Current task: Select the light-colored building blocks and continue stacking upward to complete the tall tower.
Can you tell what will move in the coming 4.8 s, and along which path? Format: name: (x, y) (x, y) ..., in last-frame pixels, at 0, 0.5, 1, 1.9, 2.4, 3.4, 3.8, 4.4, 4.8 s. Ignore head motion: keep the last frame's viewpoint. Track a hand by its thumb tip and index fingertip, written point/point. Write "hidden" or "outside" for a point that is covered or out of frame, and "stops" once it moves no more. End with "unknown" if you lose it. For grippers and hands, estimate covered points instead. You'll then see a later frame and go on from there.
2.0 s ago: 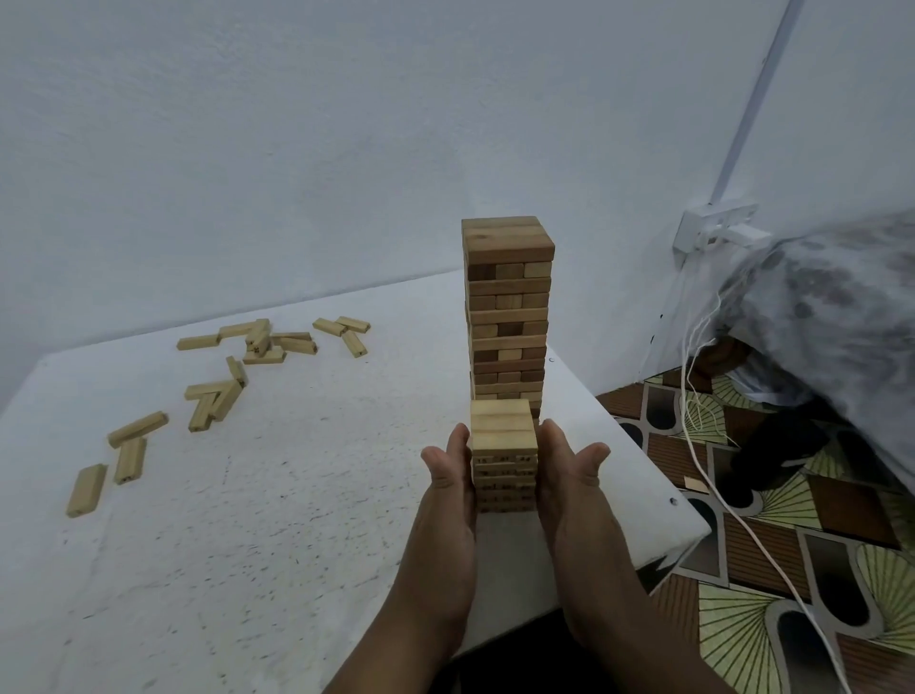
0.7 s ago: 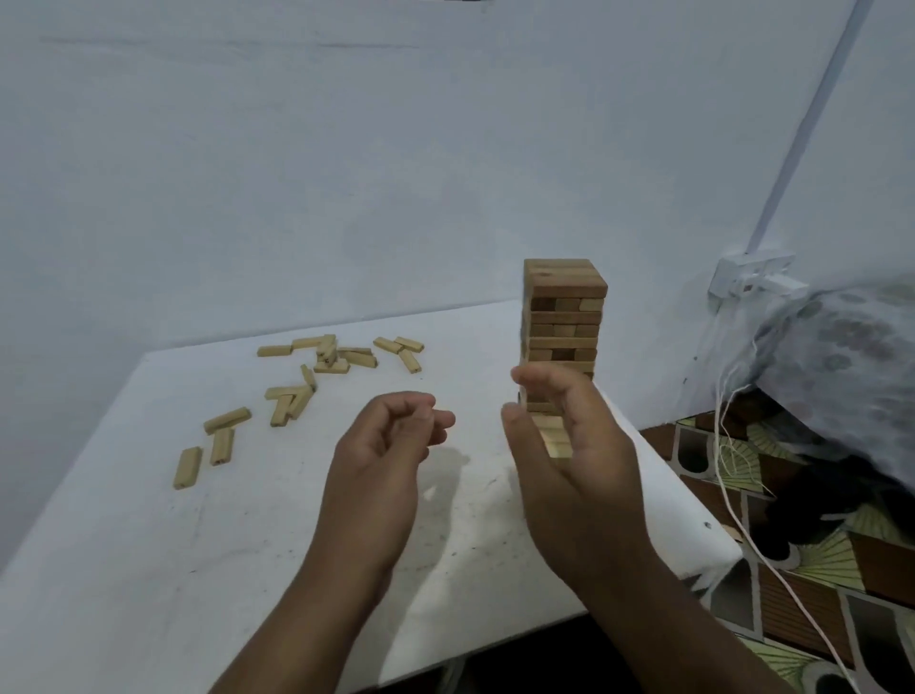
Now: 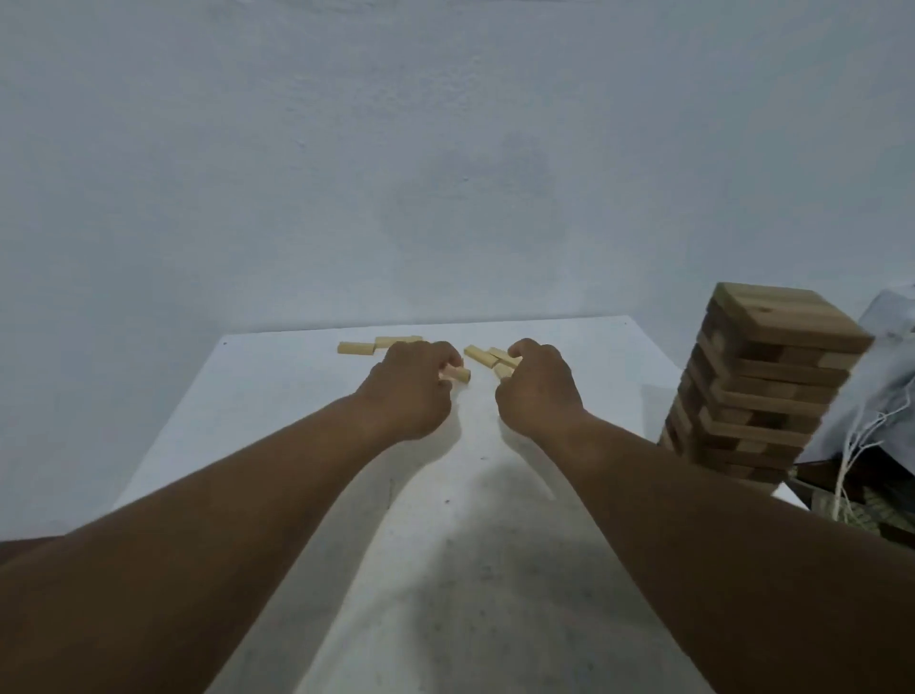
light wooden block: (480, 355) (499, 377) (489, 429) (483, 559) (479, 674) (481, 654) (484, 657) (525, 630) (695, 527)
light wooden block: (505, 371) (514, 370) (511, 436) (503, 650) (497, 639) (501, 638) (505, 644) (548, 618) (713, 522)
light wooden block: (502, 355) (517, 361) (515, 419) (511, 600) (517, 620) (522, 628) (527, 633) (569, 609) (733, 520)
left hand: (445, 377)/(462, 369) (487, 369)/(494, 361) (480, 423)/(479, 415) (476, 648)/(488, 657) outside/(487, 653) outside/(494, 638) outside/(496, 625) outside/(523, 598) (757, 595)/(719, 488)
right hand: (508, 381)/(510, 354) (531, 372)/(529, 371) (515, 446)/(519, 444) (518, 669)/(530, 670) outside/(527, 691) outside/(491, 596) outside/(502, 608) (557, 685)/(551, 587) (744, 598)/(747, 488)

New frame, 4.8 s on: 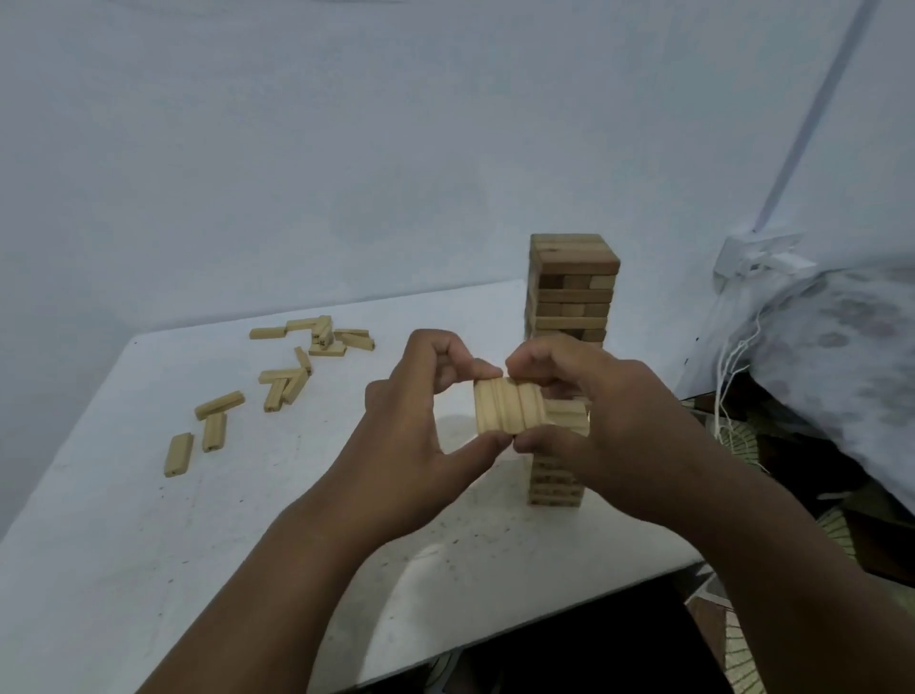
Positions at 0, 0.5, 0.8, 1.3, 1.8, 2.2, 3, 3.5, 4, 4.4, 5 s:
light wooden block: (488, 406) (540, 411) stops
light wooden block: (509, 405) (559, 411) stops
light wooden block: (532, 405) (579, 411) stops
left hand: (511, 436)/(474, 366) (564, 435)/(538, 358) (566, 439)/(535, 354) (571, 442)/(538, 356) (560, 444)/(520, 341) (548, 434)/(512, 337) (269, 364)/(265, 338) (293, 327)/(297, 307) (311, 364)/(321, 364) (329, 427)/(344, 419) (340, 541)/(332, 524)
right hand: (510, 443)/(504, 368) (557, 437)/(559, 383) (559, 442)/(564, 381) (559, 444)/(567, 380) (561, 440)/(567, 375) (567, 437)/(569, 366) (331, 347)/(321, 333) (338, 342)/(325, 316) (347, 364)/(327, 357) (377, 434)/(353, 418) (404, 502)/(394, 479)

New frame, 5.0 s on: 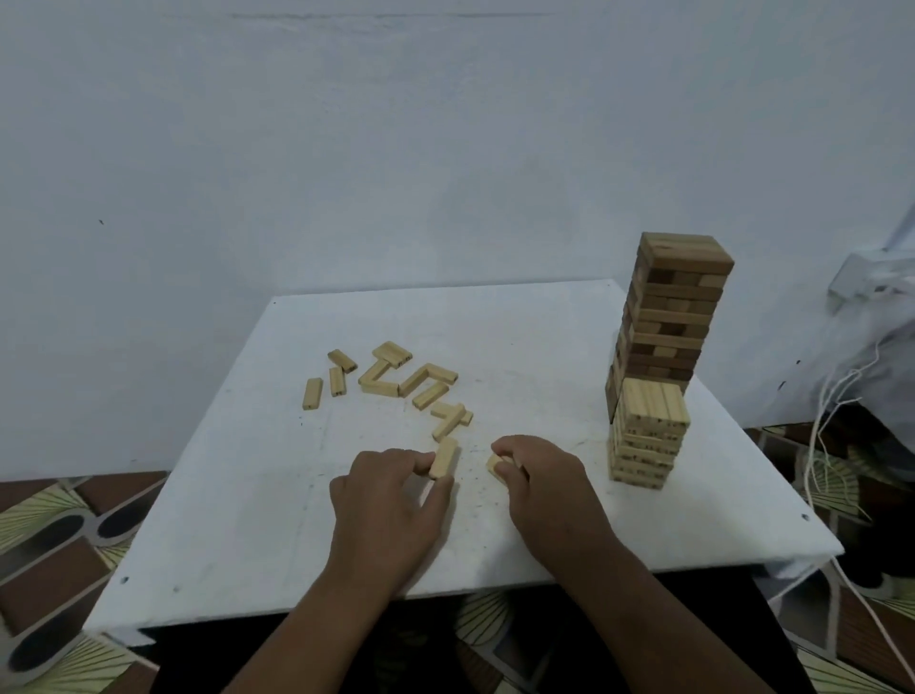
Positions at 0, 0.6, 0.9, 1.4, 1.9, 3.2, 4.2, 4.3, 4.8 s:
light wooden block: (443, 458) (462, 475) (463, 470) (464, 464) (461, 469) (462, 484) (462, 489) (463, 489) (470, 496)
light wooden block: (495, 464) (488, 479) (491, 464) (488, 464) (477, 467) (469, 473) stops
light wooden block: hidden (480, 457) (488, 457) (502, 456) (493, 465) (475, 458) (473, 460) (472, 459) (464, 462)
left hand: (451, 474)/(443, 460) (464, 494)/(449, 477) (458, 485)/(460, 466) (469, 482)/(465, 460) (467, 490)/(462, 469) (454, 498)/(445, 495) (463, 497)/(456, 487) (464, 499)/(457, 484) (447, 510)/(457, 494)
right hand: (504, 453)/(494, 434) (495, 459)/(478, 451) (523, 439)/(498, 436) (506, 456)/(493, 442) (486, 492)/(483, 470) (485, 483)/(475, 471) (476, 504)/(470, 472) (465, 510)/(466, 466) (491, 507)/(487, 475)

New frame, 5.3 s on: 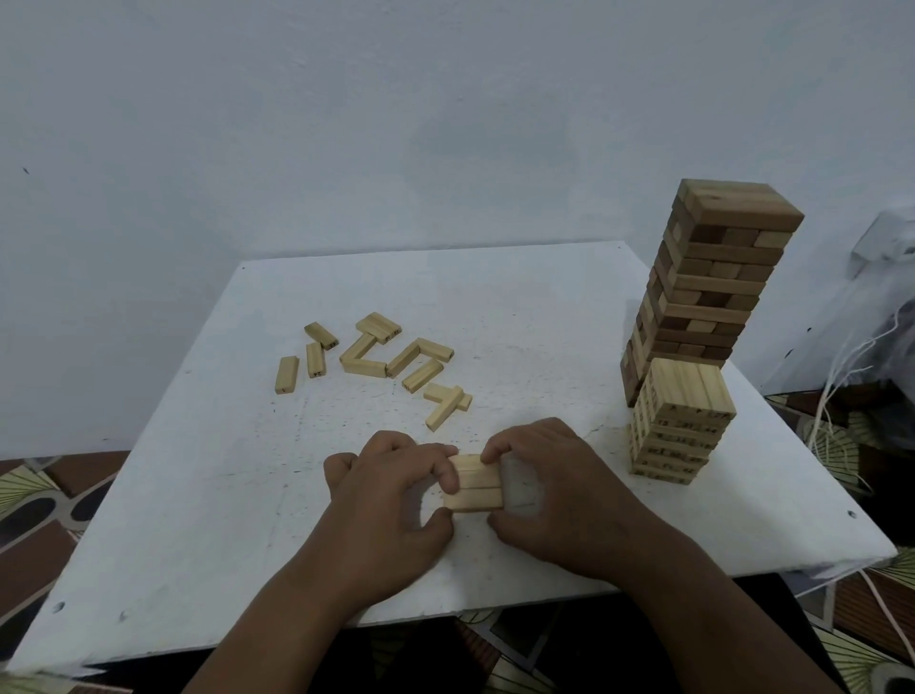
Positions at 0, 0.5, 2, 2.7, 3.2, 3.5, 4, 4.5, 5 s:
light wooden block: (473, 499) (473, 493) (703, 383) (699, 392) stops
light wooden block: (475, 481) (471, 475) (700, 367) (696, 376) stops
light wooden block: (472, 464) (470, 458) (695, 352) (692, 362) stops
left hand: (446, 521)/(455, 489) (451, 507)/(443, 475) (690, 379)/(645, 332) (678, 389)/(640, 339) (685, 391)/(643, 338) (696, 391)/(647, 333) (657, 381)/(621, 319) (421, 384)/(422, 369) (391, 420)/(419, 384)
right hand: (491, 516)/(482, 462) (493, 504)/(488, 458) (717, 406)/(749, 340) (719, 416)/(754, 350) (718, 417)/(748, 351) (728, 415)/(743, 348) (724, 409)/(769, 327) (487, 397)/(497, 341) (451, 413)/(431, 388)

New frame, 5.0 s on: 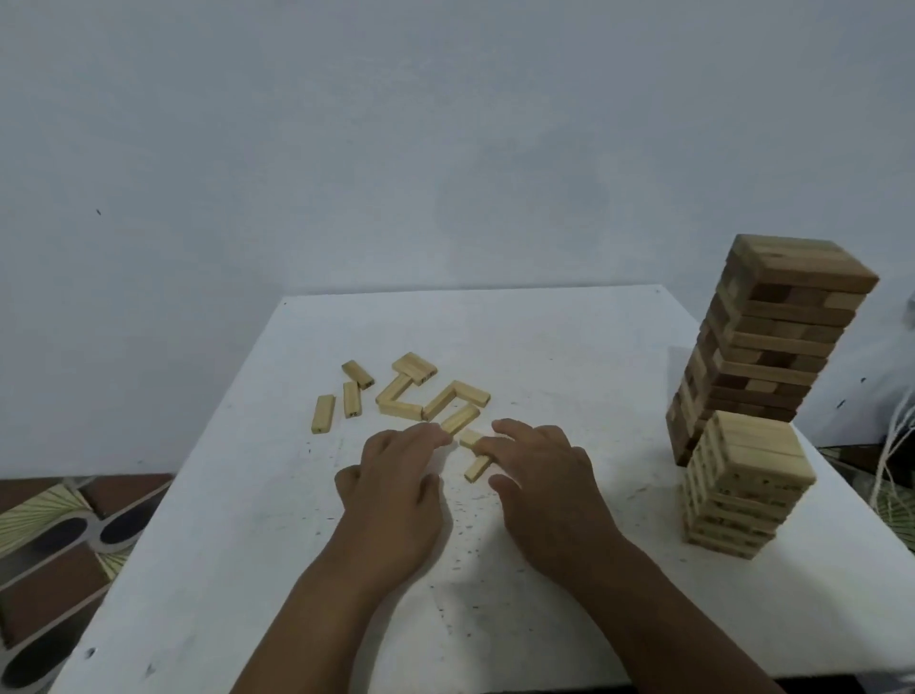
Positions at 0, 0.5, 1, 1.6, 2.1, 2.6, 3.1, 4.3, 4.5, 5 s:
light wooden block: (459, 419) (441, 451) (475, 515) (484, 534) (490, 531) (485, 525) (484, 527) (744, 414) (751, 423) (741, 430)
light wooden block: (479, 467) (484, 476) (506, 489) (501, 512) (510, 521) (507, 525) (505, 527) (784, 418) (787, 428) (772, 435)
light wooden block: (473, 441) (478, 445) (498, 464) (524, 490) (526, 511) (527, 522) (524, 525) (816, 423) (818, 434) (802, 440)
left hand: (429, 469)/(458, 432) (410, 473)/(445, 446) (483, 524)/(477, 512) (495, 547)/(485, 525) (509, 549)/(487, 523) (506, 557)/(489, 473) (507, 561)/(486, 466) (792, 461)/(757, 353) (797, 464)/(766, 367) (772, 467)/(741, 374)
right hand: (491, 463)/(470, 435) (499, 459)/(473, 449) (519, 490)/(507, 468) (507, 526)/(522, 517) (529, 512)/(514, 498) (523, 561)/(510, 489) (509, 559)/(502, 486) (792, 463)/(842, 376) (797, 465)/(834, 388) (782, 467)/(821, 392)

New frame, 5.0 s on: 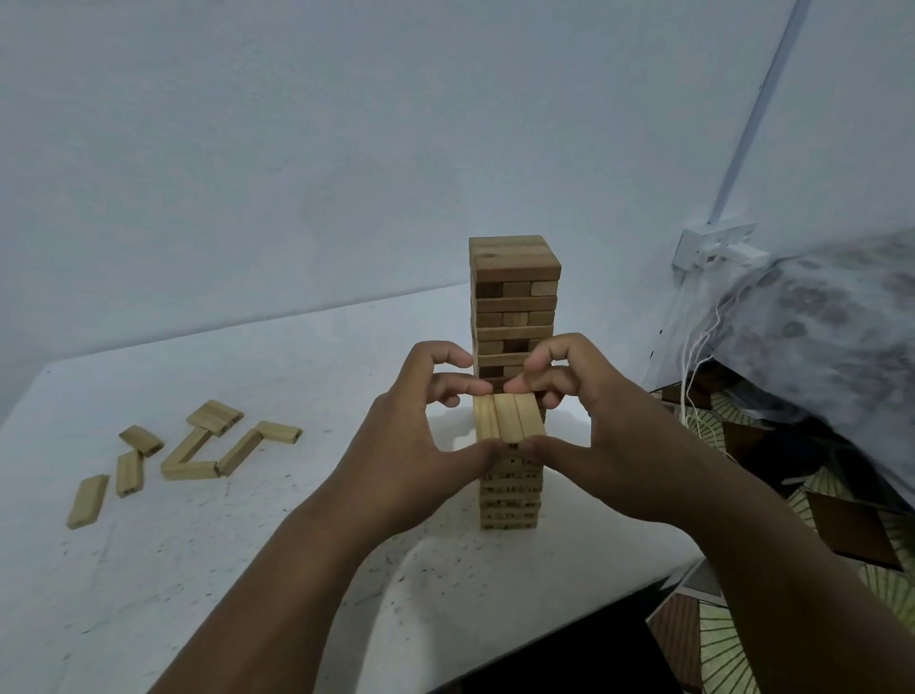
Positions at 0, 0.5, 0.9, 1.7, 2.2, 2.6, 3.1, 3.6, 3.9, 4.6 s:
light wooden block: (190, 469) (190, 469) (193, 479) (198, 499) (256, 563) (275, 566) (278, 569) (278, 575) stops
light wooden block: (239, 452) (239, 452) (245, 461) (258, 478) (311, 573) (318, 574) (300, 574) stops
light wooden block: (279, 432) (279, 432) hidden hidden hidden hidden hidden (335, 556) stops
left hand: (511, 447)/(472, 370) (503, 434)/(456, 335) (268, 423)/(260, 387) (180, 502)/(207, 496) (230, 568)/(251, 565) (258, 603)/(281, 596) (281, 600)/(279, 574) (279, 610)/(278, 573) (276, 613)/(278, 586) (247, 592)/(266, 566)
right hand: (514, 445)/(526, 374) (517, 445)/(523, 351) (302, 425)/(297, 379) (238, 492)/(242, 472) (314, 567)/(296, 563) (323, 561)/(313, 550) (304, 581)/(299, 569) (292, 597)/(286, 532) (295, 599)/(278, 528) (293, 590)/(306, 526)

